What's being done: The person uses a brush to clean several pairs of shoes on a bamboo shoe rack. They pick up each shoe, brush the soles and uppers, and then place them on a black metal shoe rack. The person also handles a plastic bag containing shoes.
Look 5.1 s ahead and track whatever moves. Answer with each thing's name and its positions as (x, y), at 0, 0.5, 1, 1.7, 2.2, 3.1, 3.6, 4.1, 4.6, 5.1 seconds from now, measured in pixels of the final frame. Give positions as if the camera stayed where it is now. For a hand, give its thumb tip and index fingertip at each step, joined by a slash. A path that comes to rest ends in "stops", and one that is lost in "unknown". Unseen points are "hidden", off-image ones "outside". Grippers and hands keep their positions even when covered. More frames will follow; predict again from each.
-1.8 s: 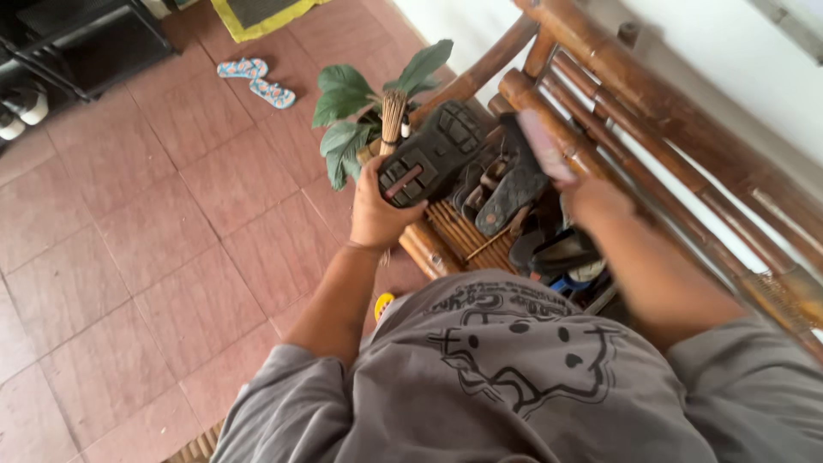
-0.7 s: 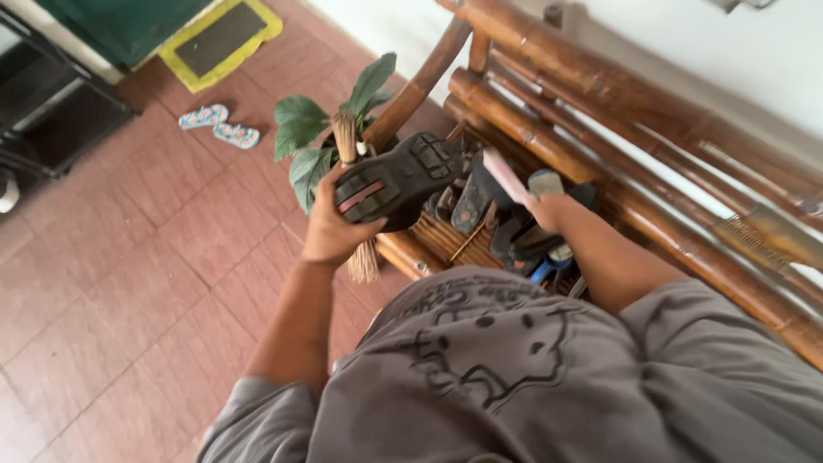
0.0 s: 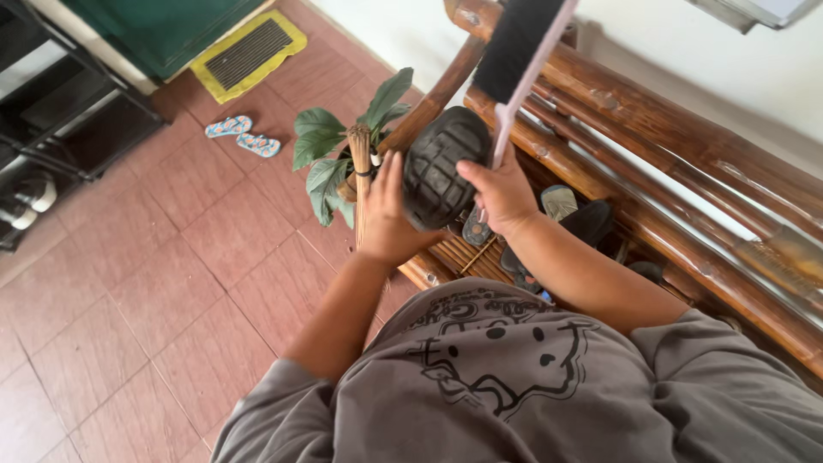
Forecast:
pink hand brush with black bristles: (527, 54) (450, 98) (446, 98) (466, 180) (344, 174) (397, 227) (370, 153) (344, 174) (314, 109) (218, 129)
black leather loafer: (441, 174) (409, 185) (405, 178) (354, 172) (355, 207) (318, 201) (320, 185) (285, 179) (272, 215) (245, 231)
left hand: (442, 240)/(392, 159) (427, 213)/(377, 153) (422, 206)/(373, 151) (341, 190)/(308, 146) (299, 193)/(329, 165) (264, 201)/(294, 172) (297, 172)/(248, 175) (248, 176)/(220, 170) (221, 211)/(258, 172) (188, 225)/(215, 207)
right hand: (461, 167)/(478, 126) (494, 165)/(486, 176) (486, 180)/(484, 188) (503, 224)/(506, 220) (424, 198)/(399, 176) (467, 234)/(439, 212) (446, 206)/(429, 182) (427, 227)/(411, 201) (371, 180)/(363, 154) (307, 168)/(289, 144)

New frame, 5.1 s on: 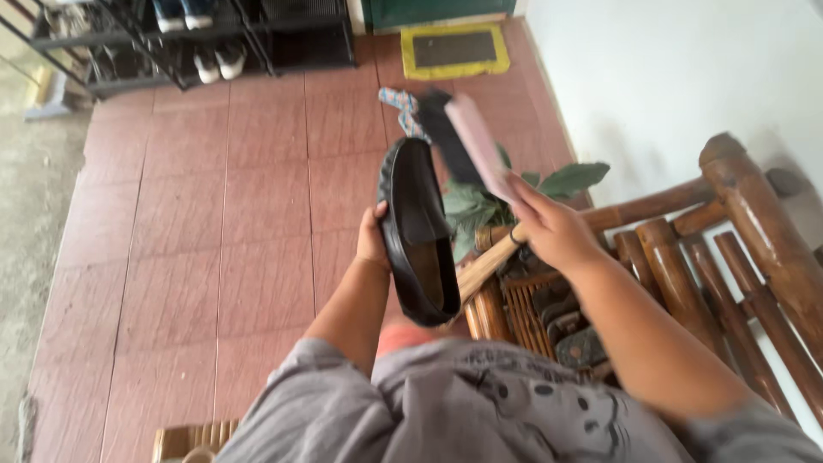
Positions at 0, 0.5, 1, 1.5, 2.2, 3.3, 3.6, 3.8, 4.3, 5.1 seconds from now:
pink hand brush with black bristles: (467, 144) (377, 108) (347, 56) outside outside outside outside outside outside outside
black leather loafer: (419, 231) (349, 158) (286, 114) (292, 31) outside (225, 34) stops
left hand: (384, 204)/(409, 198) (340, 135)/(316, 97) (221, 95)/(241, 78) (283, 30)/(270, 47) (231, 13)/(227, 8) outside outside outside outside outside
right hand: (523, 219)/(519, 189) (415, 167)/(403, 141) (364, 98)/(353, 113) (301, 36)/(309, 26) (283, 10)/(290, 15) (247, 11)/(252, 22) outside outside outside outside

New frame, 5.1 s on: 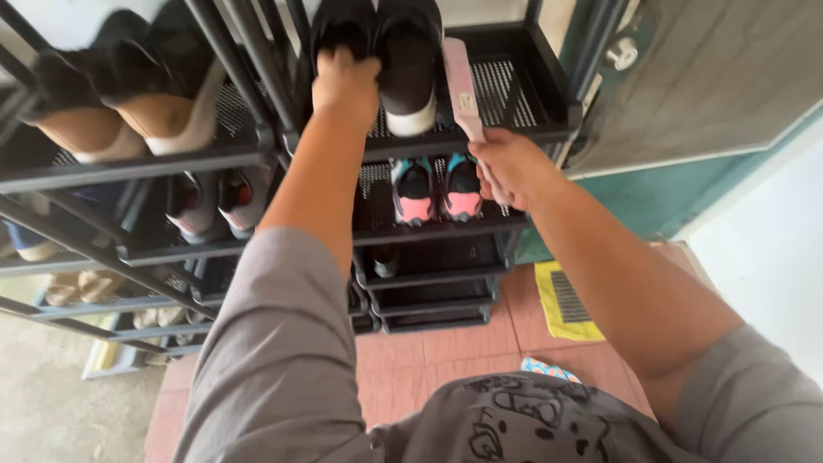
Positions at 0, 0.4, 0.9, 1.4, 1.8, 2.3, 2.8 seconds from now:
pink hand brush with black bristles: (460, 90) (441, 106) (501, 142) (505, 176) (521, 196) (593, 168) (618, 137)
pair of black knit sneakers with white soles: (379, 58) (364, 85) (313, 116) stops
pair of pink, teal and black sneakers: (437, 189) (437, 189) (437, 189) (425, 186) (429, 187) (458, 233) (478, 182)
left hand: (371, 79)/(377, 65) (366, 102)/(374, 90) (430, 225)/(433, 193) (429, 222)/(431, 190) (437, 210)/(426, 192) (451, 267)/(426, 244) (438, 320)/(382, 254)
right hand: (472, 140)/(466, 137) (460, 159)/(456, 159) (500, 237)/(505, 221) (513, 260)/(514, 248) (527, 274)/(533, 266) (557, 261)/(560, 257) (566, 253)/(563, 239)

